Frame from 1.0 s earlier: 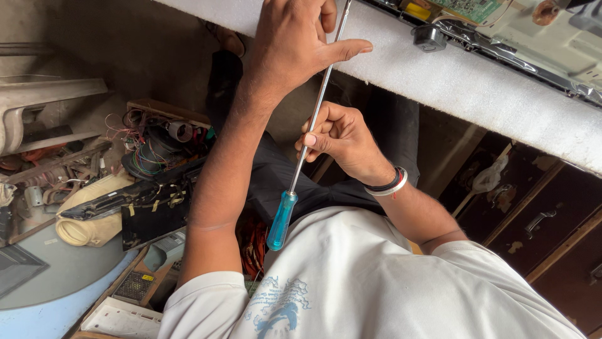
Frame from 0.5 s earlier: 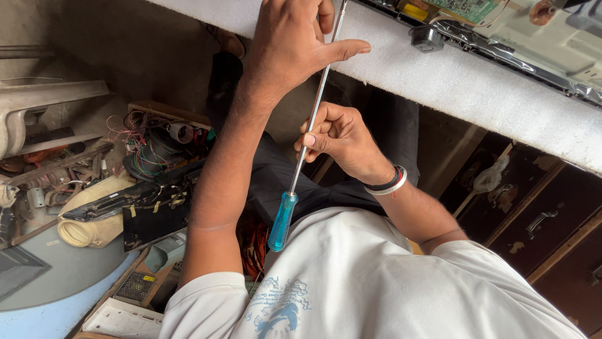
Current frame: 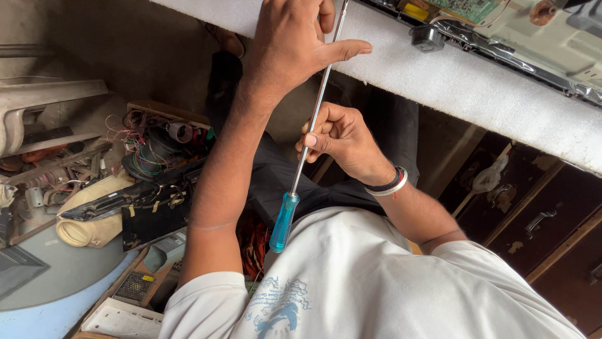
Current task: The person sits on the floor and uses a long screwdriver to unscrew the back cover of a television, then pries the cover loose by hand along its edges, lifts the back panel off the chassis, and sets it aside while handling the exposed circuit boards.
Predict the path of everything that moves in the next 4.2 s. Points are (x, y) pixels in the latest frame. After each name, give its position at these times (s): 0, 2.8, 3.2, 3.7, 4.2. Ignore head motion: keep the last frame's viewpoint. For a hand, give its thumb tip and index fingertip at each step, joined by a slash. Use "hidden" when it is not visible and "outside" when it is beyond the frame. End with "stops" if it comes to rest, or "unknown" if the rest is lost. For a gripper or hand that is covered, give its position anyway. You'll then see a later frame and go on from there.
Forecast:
long screwdriver with blue handle: (313, 121) (302, 182) (310, 166) (308, 160) (308, 160)
right hand: (312, 135)/(313, 132) (301, 190)/(302, 186) (307, 170)/(309, 167) (306, 163)/(307, 161) (305, 162)/(308, 159)

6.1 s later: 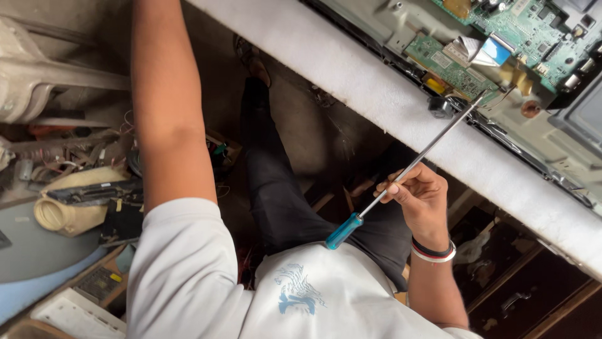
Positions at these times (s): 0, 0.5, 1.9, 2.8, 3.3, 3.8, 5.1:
long screwdriver with blue handle: (409, 168) (438, 209) (455, 250) (455, 247) (459, 251) (457, 252) (463, 242)
right hand: (390, 185)/(395, 181) (421, 222)/(425, 221) (454, 255)/(446, 248) (453, 252)/(447, 248) (455, 255)/(449, 251) (457, 254)/(451, 249) (456, 245)/(444, 240)

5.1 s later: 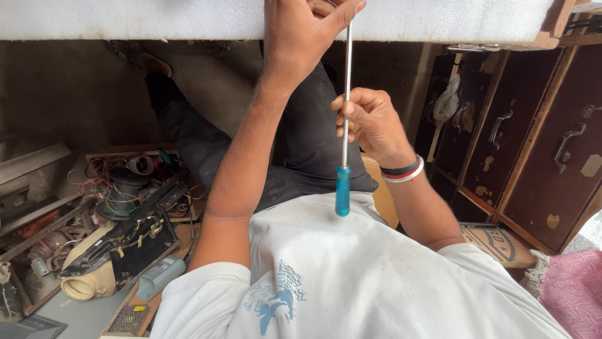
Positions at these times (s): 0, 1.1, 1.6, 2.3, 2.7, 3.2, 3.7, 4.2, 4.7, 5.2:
long screwdriver with blue handle: (347, 98) (348, 101) (340, 104) (340, 101) (341, 111) (345, 105) (339, 101) (151, 100) (44, 81) (33, 69)
left hand: outside/(343, 5) (365, 1)/(336, 28) (364, 0)/(338, 21) outside/(347, 2) outside/(348, 2) outside/(348, 4) (344, 1)/(338, 5) outside outside outside
right hand: (347, 105)/(338, 107) (350, 103)/(337, 109) (348, 98)/(326, 106) (337, 100)/(332, 105) (343, 110)/(336, 107) (344, 107)/(345, 106) (336, 117)/(341, 116) (153, 103)/(156, 110) (51, 91)/(41, 87) (58, 99)/(41, 93)

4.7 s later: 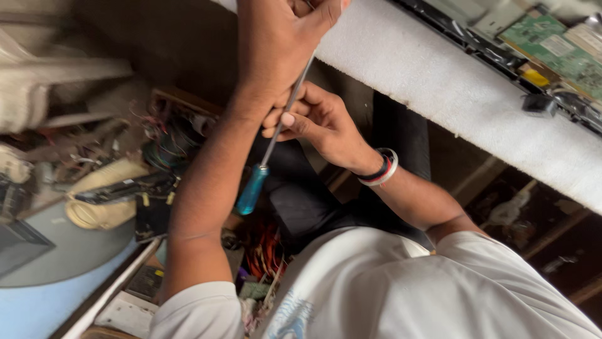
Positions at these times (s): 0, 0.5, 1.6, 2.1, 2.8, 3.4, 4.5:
long screwdriver with blue handle: (290, 105) (292, 95) (285, 107) (283, 119) (287, 103) (284, 111) (281, 112)
left hand: outside/(325, 13) outside/(320, 10) (338, 3)/outside outside (345, 2)/(333, 4) (345, 3)/outside outside/(333, 4)
right hand: (287, 115)/(275, 103) (285, 122)/(266, 105) (281, 117)/(282, 112) (288, 124)/(261, 95) (282, 122)/(258, 93) (278, 119)/(274, 111) (282, 120)/(265, 105)

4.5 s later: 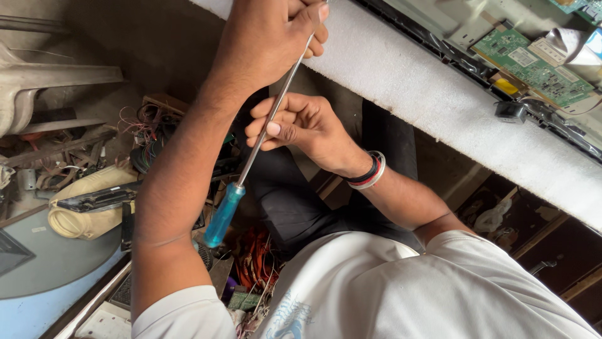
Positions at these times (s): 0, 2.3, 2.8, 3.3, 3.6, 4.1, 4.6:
long screwdriver with blue handle: (271, 119) (302, 115) (302, 113) (317, 112) (300, 105) (300, 108) (309, 107)
right hand: (272, 126)/(255, 111) (302, 138)/(300, 134) (302, 133)/(300, 130) (315, 136)/(314, 133) (302, 125)/(301, 122) (302, 131)/(301, 126) (310, 131)/(309, 128)

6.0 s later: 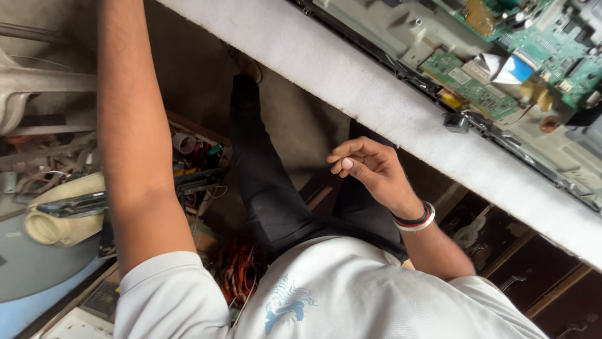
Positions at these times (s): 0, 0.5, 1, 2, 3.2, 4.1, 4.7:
right hand: (345, 163)/(337, 153) (413, 226)/(407, 213) (597, 260)/(587, 239) (588, 231)/(574, 225) (565, 218)/(537, 220) (561, 221)/(530, 212) (573, 214)/(528, 210)

